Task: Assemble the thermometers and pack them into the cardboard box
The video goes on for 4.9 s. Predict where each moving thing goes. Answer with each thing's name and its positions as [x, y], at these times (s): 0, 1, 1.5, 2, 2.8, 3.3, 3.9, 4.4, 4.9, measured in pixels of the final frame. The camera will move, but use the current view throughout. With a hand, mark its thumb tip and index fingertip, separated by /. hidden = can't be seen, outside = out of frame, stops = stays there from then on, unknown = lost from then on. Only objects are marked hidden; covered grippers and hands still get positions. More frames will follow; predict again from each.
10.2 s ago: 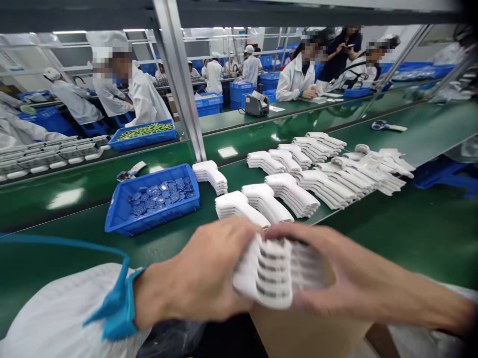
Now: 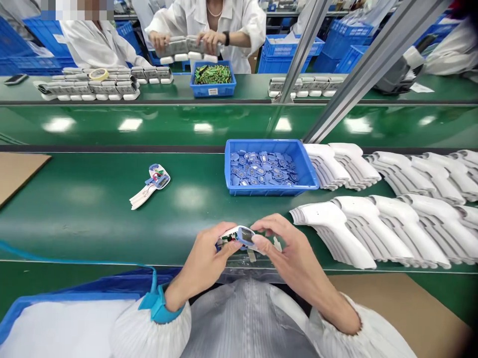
thermometer body with display: [238, 238] [236, 231] [236, 232] [238, 240] [228, 243] [229, 241] [234, 237] [243, 246] [227, 232]
white plastic cover shell: [330, 218] [323, 216] [249, 239] [243, 243] [233, 242] [234, 238] [240, 241] [246, 244] [230, 233]
left hand: [242, 240]/[245, 238] [236, 231]/[235, 222] [240, 239]/[242, 224] [242, 249]/[240, 230] [238, 247]/[240, 238] [245, 242]/[239, 232] [245, 248]/[246, 236] [254, 248]/[244, 236] [222, 240]/[222, 228]
right hand: [255, 236]/[252, 235] [326, 231]/[340, 224] [267, 244]/[259, 228] [244, 249]/[249, 245] [231, 204]/[244, 231] [238, 200]/[245, 229] [235, 202]/[245, 230] [247, 202]/[249, 232] [260, 173]/[255, 173]

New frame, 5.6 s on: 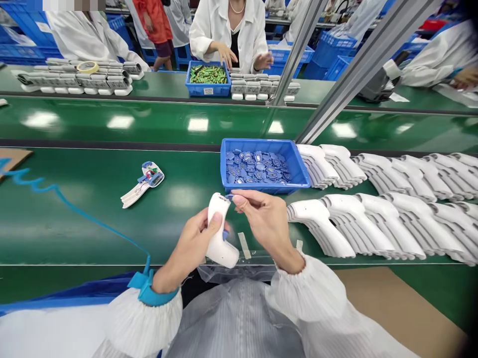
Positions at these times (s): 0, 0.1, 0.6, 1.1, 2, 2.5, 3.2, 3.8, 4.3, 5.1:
thermometer body with display: [220, 232] [223, 235] [233, 222] [250, 228] [234, 236] [236, 230] [182, 102] stops
thermometer body with display: [144, 183] [144, 183] [144, 183] [144, 183] [144, 183] [144, 183] [144, 183] [218, 217] [236, 237] [231, 235]
white plastic cover shell: [218, 232] [221, 235] [233, 224] [250, 228] [234, 238] [236, 232] [182, 102] stops
small blue battery cap: [230, 197] [234, 201] [245, 211] [248, 225] [254, 248] hidden hidden hidden hidden hidden
left hand: [223, 211]/[226, 225] [228, 212]/[230, 229] [235, 227]/[234, 210] [245, 236]/[241, 226] [207, 208]/[209, 229] [222, 195]/[213, 216] [149, 132]/[135, 135] [225, 246]/[222, 240] [244, 240]/[243, 236] [237, 240]/[237, 234]
right hand: [234, 196]/[232, 192] [237, 204]/[234, 199] [243, 217]/[235, 202] [252, 233]/[249, 229] [235, 237]/[237, 246] [228, 235]/[236, 243] [258, 246]/[252, 239] [218, 223]/[212, 233] [260, 245]/[247, 244] [244, 231]/[246, 240]

